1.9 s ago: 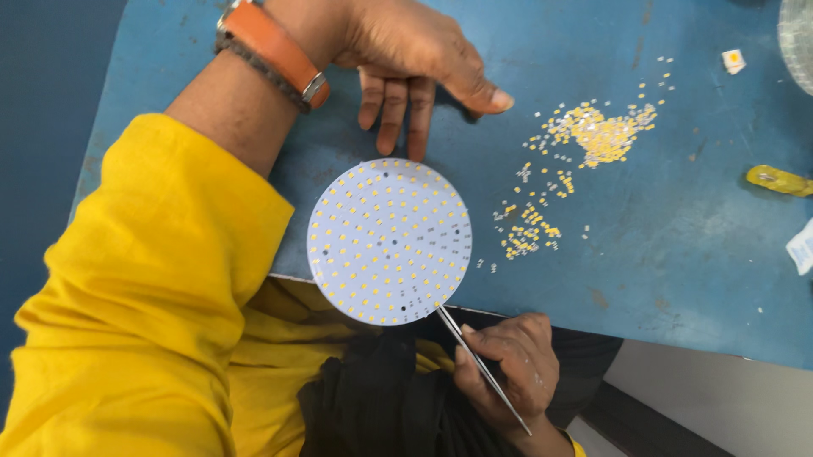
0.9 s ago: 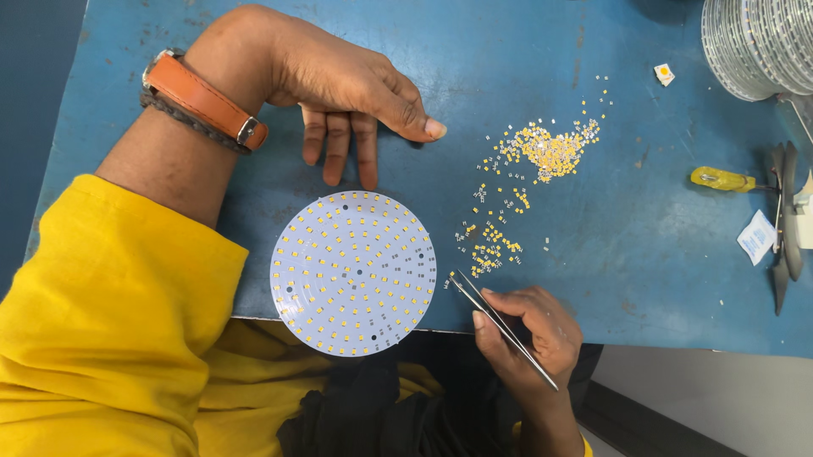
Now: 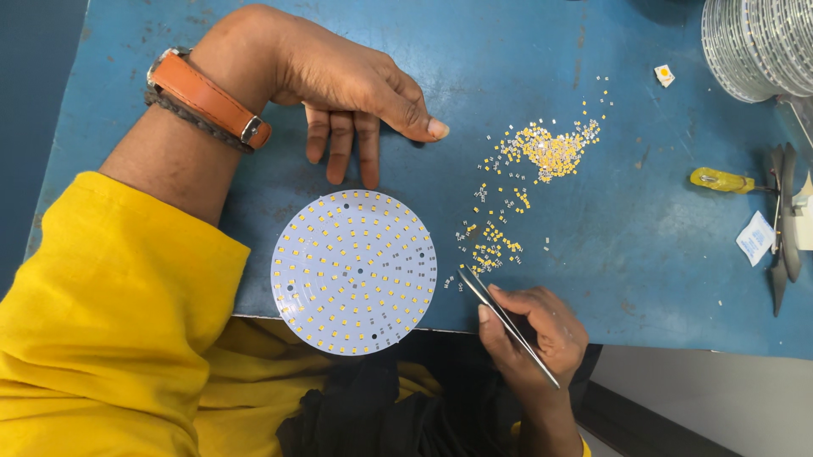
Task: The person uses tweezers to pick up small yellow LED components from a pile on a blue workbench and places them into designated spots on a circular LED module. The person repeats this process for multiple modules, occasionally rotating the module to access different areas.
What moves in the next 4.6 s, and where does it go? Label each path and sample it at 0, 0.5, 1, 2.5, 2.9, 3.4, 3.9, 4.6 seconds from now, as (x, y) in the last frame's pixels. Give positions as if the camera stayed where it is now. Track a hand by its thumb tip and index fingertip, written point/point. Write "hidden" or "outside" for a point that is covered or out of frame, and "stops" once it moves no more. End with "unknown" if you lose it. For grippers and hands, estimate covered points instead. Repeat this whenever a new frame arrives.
metal tweezers: (511, 328) (519, 327) (446, 372) (527, 328) (522, 332) (522, 329) (475, 383) (459, 393)
small yellow LED chip: (461, 267) (471, 265) (401, 304) hidden hidden hidden hidden hidden
small yellow LED chip: hidden hidden hidden (478, 270) (478, 270) (473, 271) (416, 320) (404, 328)
left hand: (438, 135)/(406, 140) (446, 130)/(413, 132) (457, 131)/(424, 119) (451, 134)/(422, 134) (448, 139)/(420, 129) (447, 137)/(419, 127) (456, 130)/(420, 118) (455, 130)/(424, 110)
right hand: (483, 305)/(498, 291) (493, 300)/(504, 290) (423, 347)/(434, 340) (503, 309)/(515, 293) (495, 312)/(509, 298) (494, 313)/(507, 295) (449, 355)/(460, 350) (434, 362)/(442, 358)

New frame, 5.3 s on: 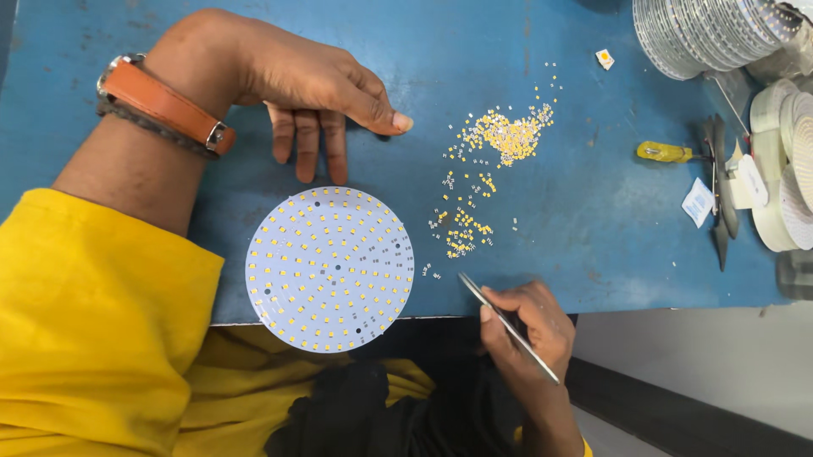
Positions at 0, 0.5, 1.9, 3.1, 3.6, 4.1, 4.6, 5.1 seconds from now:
metal tweezers: (509, 328) (502, 309) (460, 366) (548, 249) (596, 266) (560, 269) (568, 385) (639, 140)
round white LED module with yellow chips: (329, 269) (329, 269) (329, 269) (352, 277) (365, 312) stops
left hand: (403, 132)/(373, 134) (403, 132)/(371, 135) (396, 120)/(362, 109) (139, 368)/(139, 241) (384, 335)/(389, 305) (386, 331)/(360, 307) outside outside/(384, 17)
right hand: (484, 305)/(491, 292) (476, 289)/(486, 278) (439, 352)/(443, 334) (541, 232)/(523, 246) (589, 250)/(578, 243) (551, 254)/(541, 252) (553, 390)/(534, 372) (633, 122)/(619, 135)

